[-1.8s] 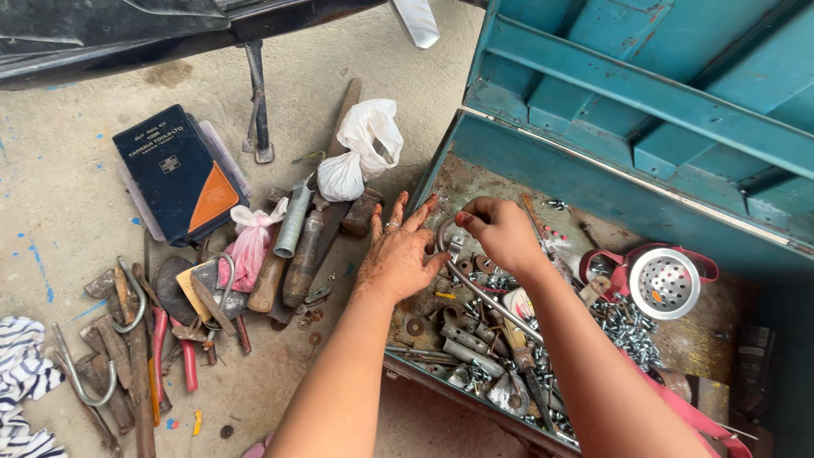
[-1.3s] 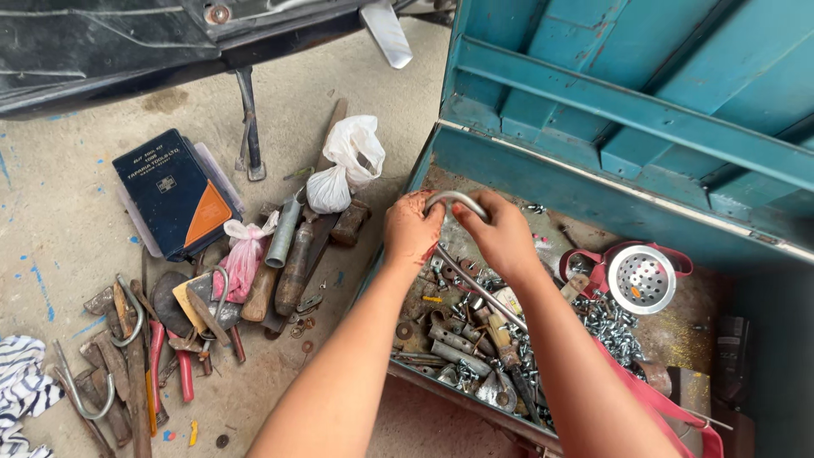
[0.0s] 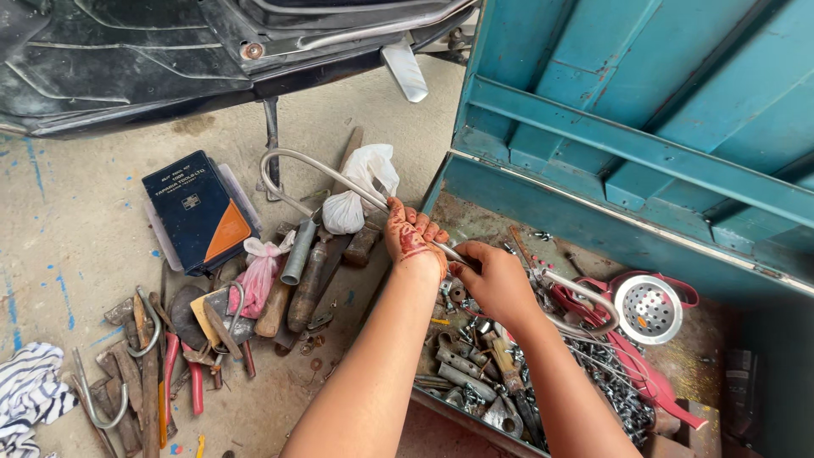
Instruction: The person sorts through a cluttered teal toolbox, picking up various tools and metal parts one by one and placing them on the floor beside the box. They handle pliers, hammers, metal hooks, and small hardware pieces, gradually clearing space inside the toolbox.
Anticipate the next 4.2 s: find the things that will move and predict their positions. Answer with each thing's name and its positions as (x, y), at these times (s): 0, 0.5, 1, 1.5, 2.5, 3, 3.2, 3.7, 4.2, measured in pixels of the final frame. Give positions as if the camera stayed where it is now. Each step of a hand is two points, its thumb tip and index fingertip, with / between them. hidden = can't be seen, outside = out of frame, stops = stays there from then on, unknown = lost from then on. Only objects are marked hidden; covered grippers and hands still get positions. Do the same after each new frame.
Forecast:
large metal S-hook: (426, 238) (409, 238) (361, 228) (368, 228) (416, 205) (435, 226) (478, 223) (472, 246) (529, 263)
tangled thin wire: (588, 343) (588, 343) (523, 267) (489, 268) (444, 250) (435, 279) (447, 281) (463, 290) (484, 252)
red fabric strap: (633, 363) (633, 363) (566, 339) (557, 351) stops
left hand: (386, 200)/(408, 221) (354, 199)/(379, 220) (293, 201)/(333, 226) (293, 202)/(336, 227) (414, 176)/(445, 169) (398, 193)/(434, 179) (397, 189)/(438, 168) (441, 197)/(471, 183) (507, 250)/(465, 227)
right hand: (455, 270)/(458, 256) (538, 221)/(531, 202) (529, 274)/(531, 275) (507, 260)/(498, 268) (439, 259)/(449, 241) (522, 215)/(507, 216) (503, 231)/(494, 231) (475, 258)/(489, 253) (503, 250)/(509, 240)

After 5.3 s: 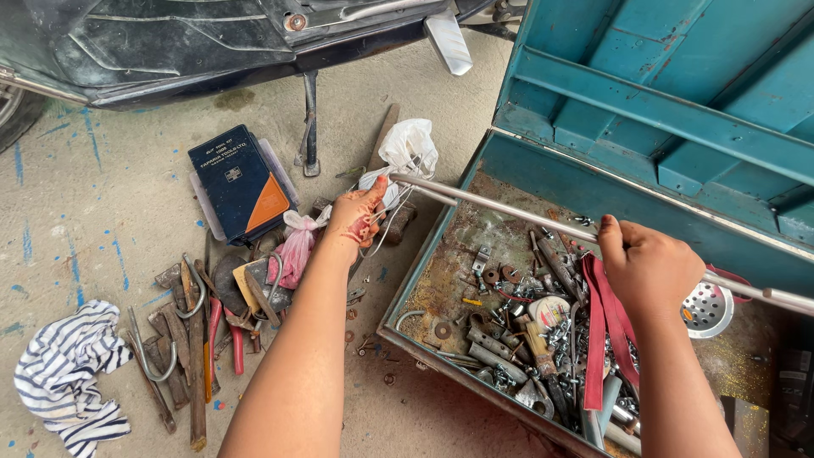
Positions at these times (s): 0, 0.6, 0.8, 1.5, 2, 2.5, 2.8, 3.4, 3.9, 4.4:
large metal S-hook: (591, 238) (595, 236) (549, 233) (526, 137) (278, 175) (148, 263) (162, 247) (154, 244) stops
tangled thin wire: (388, 210) (394, 166) (465, 186) (432, 130) (133, 277) (106, 295) (114, 301) (112, 293) (112, 287) (112, 287)
left hand: (383, 177)/(377, 211) (396, 155)/(384, 192) (462, 175)/(443, 210) (409, 118)/(427, 135) (118, 270)/(127, 290) (100, 307)/(108, 309) (114, 307)/(119, 308) (127, 267)/(146, 284) (263, 209)/(250, 196) (467, 205)/(460, 186)
right hand: (607, 217)/(612, 232) (620, 229)/(613, 253) (579, 235)/(561, 269) (550, 126)/(532, 186) (230, 147)/(279, 194) (140, 274)/(121, 258) (155, 267)/(144, 244) (181, 273)/(164, 252) (312, 232)/(294, 209) (519, 218)/(518, 195)

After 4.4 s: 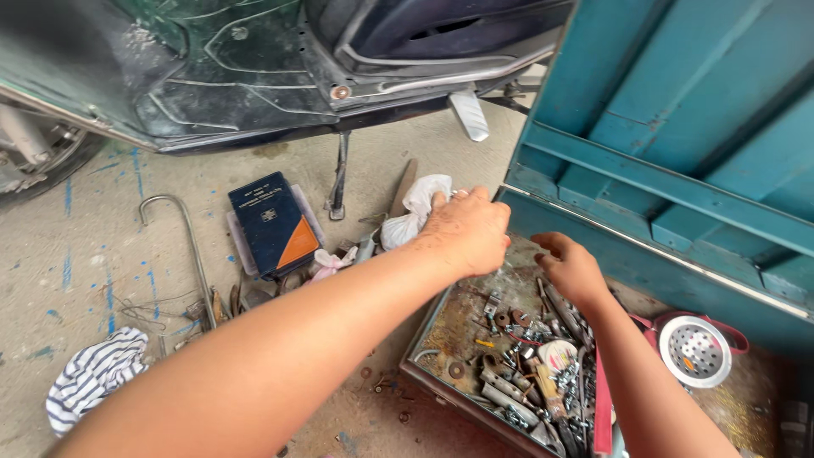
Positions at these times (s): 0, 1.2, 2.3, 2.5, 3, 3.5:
white tape measure with red loop: (557, 355) (551, 347) (540, 249) (532, 231) (361, 247) (294, 305)
left hand: (501, 243)/(494, 227) (468, 305)/(467, 261) (477, 284)/(470, 270) (475, 242)/(474, 238) (352, 236)/(353, 238) (293, 303)/(263, 315)
right hand: (540, 259)/(538, 238) (556, 368)/(543, 332) (545, 252)/(536, 245) (548, 225)/(540, 224) (463, 234)/(453, 235) (469, 247)/(460, 246)

